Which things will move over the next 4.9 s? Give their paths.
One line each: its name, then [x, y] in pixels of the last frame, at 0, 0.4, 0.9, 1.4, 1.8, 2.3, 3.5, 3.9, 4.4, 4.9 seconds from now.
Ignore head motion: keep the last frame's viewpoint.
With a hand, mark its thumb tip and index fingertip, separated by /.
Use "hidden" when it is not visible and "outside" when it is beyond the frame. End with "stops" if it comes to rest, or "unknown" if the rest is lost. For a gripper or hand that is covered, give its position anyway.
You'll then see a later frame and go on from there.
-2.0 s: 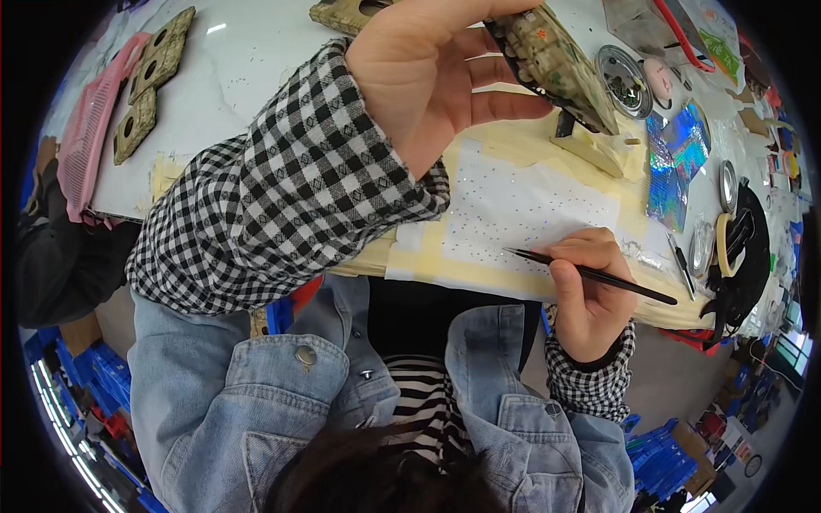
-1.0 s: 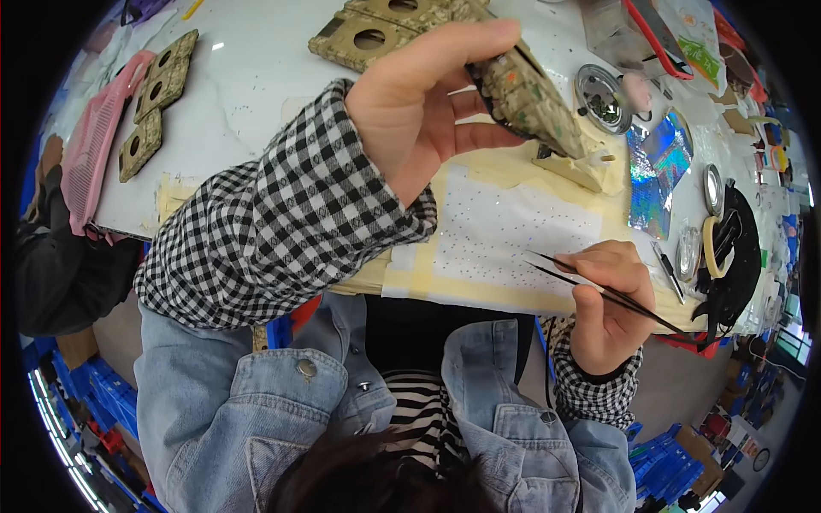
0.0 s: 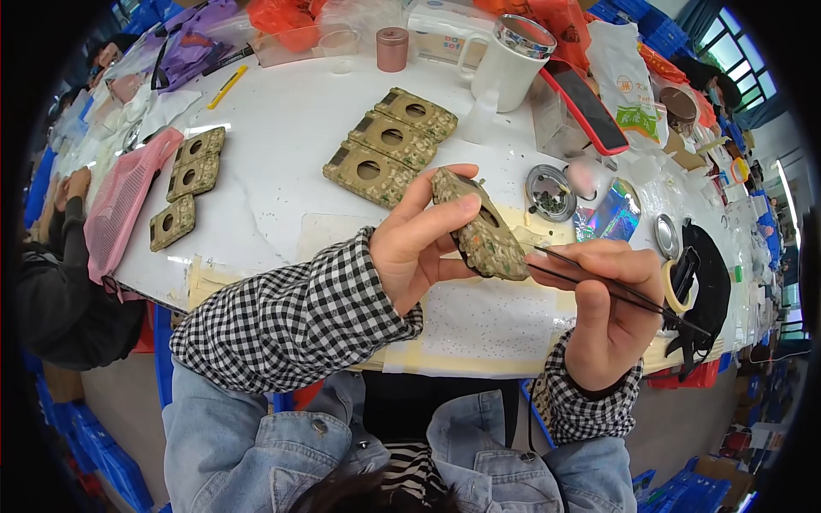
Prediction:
camouflage model tank hull: [480, 226] [480, 225] [481, 224] [480, 223] [480, 222] [482, 221] [484, 220] [484, 219] [487, 218] [508, 285]
black tweezers: [618, 290] [604, 295] [599, 299] [597, 299] [597, 299] [606, 287] [606, 290] [605, 289] [617, 285] [627, 259]
left hand: [475, 196]/[473, 174] [478, 198]/[475, 174] [482, 197]/[476, 173] [483, 193]/[476, 171] [484, 194]/[477, 170] [483, 195]/[480, 170] [488, 192]/[483, 167] [489, 192]/[483, 166] [487, 192]/[481, 160] [513, 242]/[521, 265]
right hand: [572, 284]/[587, 261] [547, 285]/[565, 265] [536, 287]/[556, 265] [534, 287]/[556, 263] [534, 286]/[556, 263] [552, 276]/[563, 256] [551, 279]/[566, 257] [547, 276]/[563, 259] [569, 272]/[579, 255] [584, 260]/[583, 245]

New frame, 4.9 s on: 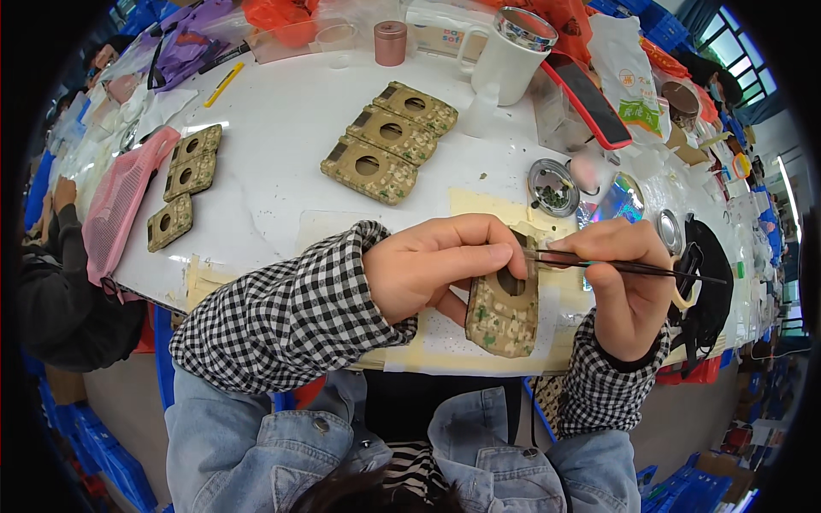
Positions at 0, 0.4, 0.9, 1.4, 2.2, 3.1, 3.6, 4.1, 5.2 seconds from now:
camouflage model tank hull: [504, 292] [498, 293] [493, 293] [488, 300] [490, 272] [488, 267] [486, 267] [479, 237] [471, 233]
black tweezers: [626, 267] [620, 267] [613, 256] [610, 258] [603, 249] [593, 241] [593, 241] [592, 281] [568, 288]
left hand: [509, 249]/[518, 272] [509, 253]/[517, 275] [508, 263]/[509, 277] [508, 277]/[510, 290] [491, 237]/[507, 246] [492, 238]/[511, 243] [492, 238]/[510, 244] [464, 233]/[491, 189] [469, 232]/[491, 186]
right hand: [581, 267]/[581, 251] [571, 273]/[571, 253] [573, 261]/[571, 250] [571, 268]/[565, 255] [579, 241]/[569, 231] [573, 231]/[559, 224] [572, 231]/[558, 228] [545, 275]/[551, 260] [509, 285]/[530, 263]

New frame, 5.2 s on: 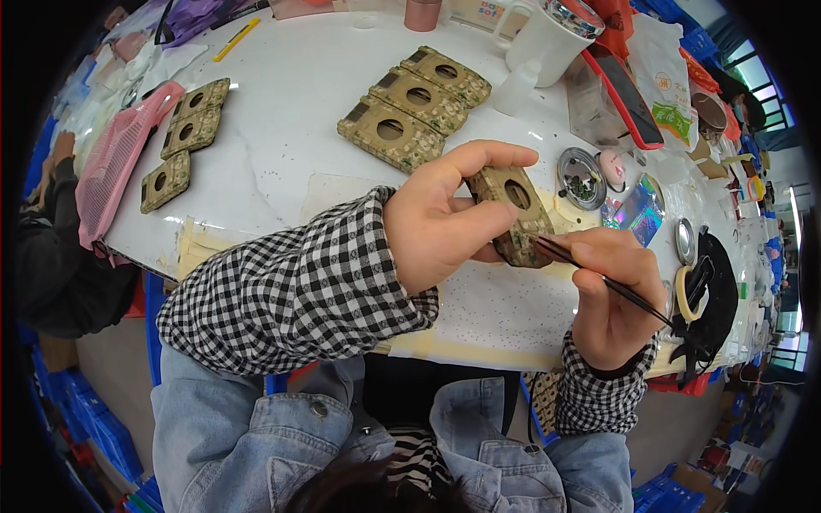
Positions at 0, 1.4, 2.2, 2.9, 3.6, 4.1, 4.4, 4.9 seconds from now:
camouflage model tank hull: [513, 213] [513, 218] [514, 220] [536, 201] [533, 201] [526, 207] [528, 210] [536, 223]
black tweezers: [616, 285] [622, 286] [653, 281] [681, 277] [676, 278] [620, 270] [617, 272] [642, 280]
left hand: [515, 211]/[536, 164] [514, 215]/[537, 168] [516, 216]/[535, 170] [525, 181]/[531, 137] [512, 172]/[502, 146] [505, 176]/[507, 162] [506, 181]/[512, 162] [515, 194]/[523, 170]

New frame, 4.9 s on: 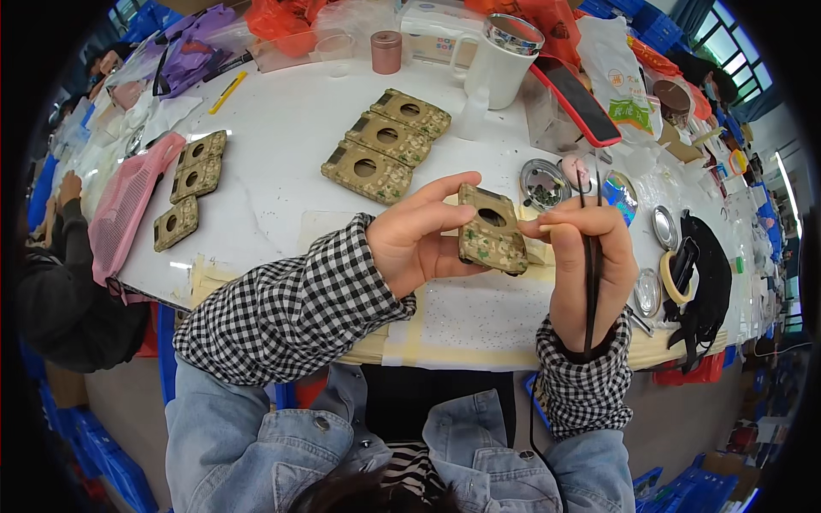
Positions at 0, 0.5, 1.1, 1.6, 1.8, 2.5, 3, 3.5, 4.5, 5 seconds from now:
black tweezers: [591, 259] [609, 263] [587, 255] [580, 242] [579, 241] [581, 240] [580, 241] [580, 235] [569, 253] [573, 249]
thin glue applicator pin: [536, 227] [564, 233] hidden hidden hidden hidden hidden hidden hidden hidden
right hand: [555, 228]/[554, 218] [586, 232]/[592, 232] [539, 249]/[568, 178] [537, 246]/[527, 224] [536, 245]/[526, 226] [543, 240]/[526, 228] [542, 240]/[523, 230] [557, 230]/[532, 226] [524, 253]/[519, 220] [535, 244]/[523, 220]

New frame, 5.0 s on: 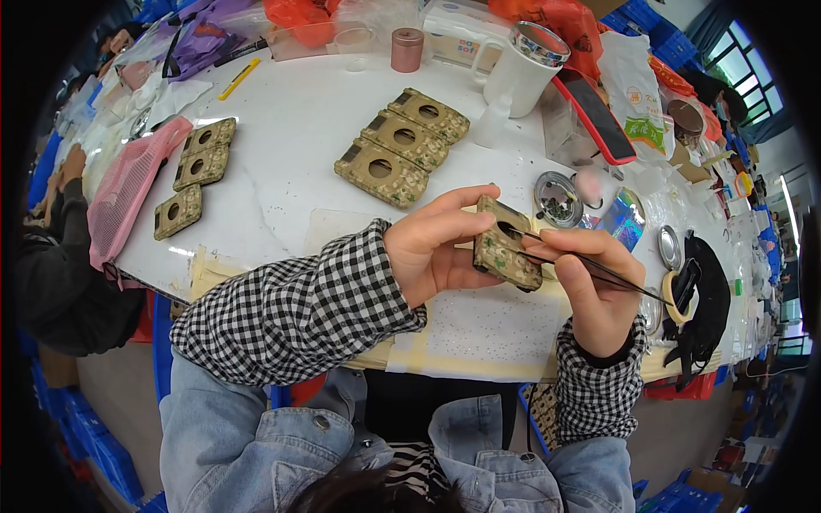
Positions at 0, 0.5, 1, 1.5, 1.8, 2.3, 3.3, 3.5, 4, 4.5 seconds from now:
camouflage model tank hull: [508, 242] [507, 243] [506, 243] [509, 249] [510, 251] [510, 251] [507, 230] [505, 232] [496, 231] [495, 234]
black tweezers: [591, 267] [640, 278] [582, 279] [613, 271] [604, 266] [601, 265] [620, 302] [602, 337] [585, 329] [583, 326]
left hand: [488, 211]/[495, 196] [484, 213]/[498, 196] [484, 214]/[495, 197] [487, 220]/[498, 202] [488, 218]/[500, 204] [493, 223]/[499, 202] [480, 198]/[493, 182] [474, 202]/[489, 183] stops
right hand: [555, 259]/[544, 235] [618, 265]/[601, 243] [560, 259]/[572, 243] [578, 255]/[578, 241] [572, 245]/[566, 240] [569, 243]/[563, 238] [615, 283]/[622, 243] [576, 336]/[581, 310] [569, 322]/[563, 321] [566, 319]/[559, 320]

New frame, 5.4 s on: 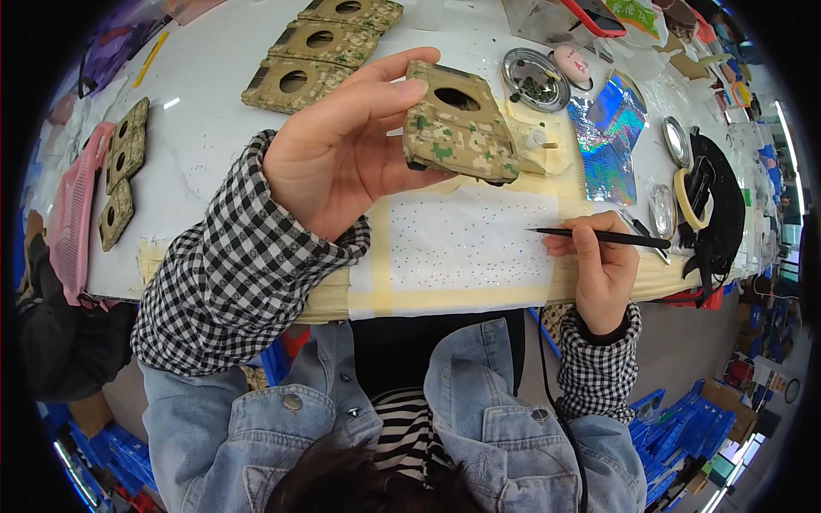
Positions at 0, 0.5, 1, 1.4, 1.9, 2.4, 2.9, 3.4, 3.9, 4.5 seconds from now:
black tweezers: [602, 236] [600, 236] [599, 236] [599, 236] [601, 234] [603, 233] [644, 156] [615, 149] [610, 152] [610, 154]
left hand: [398, 84]/[431, 64] [397, 81]/[433, 69] [398, 83]/[431, 63] [398, 84]/[431, 63] [398, 82]/[429, 66] [400, 82]/[431, 66] [425, 88]/[436, 68] stops

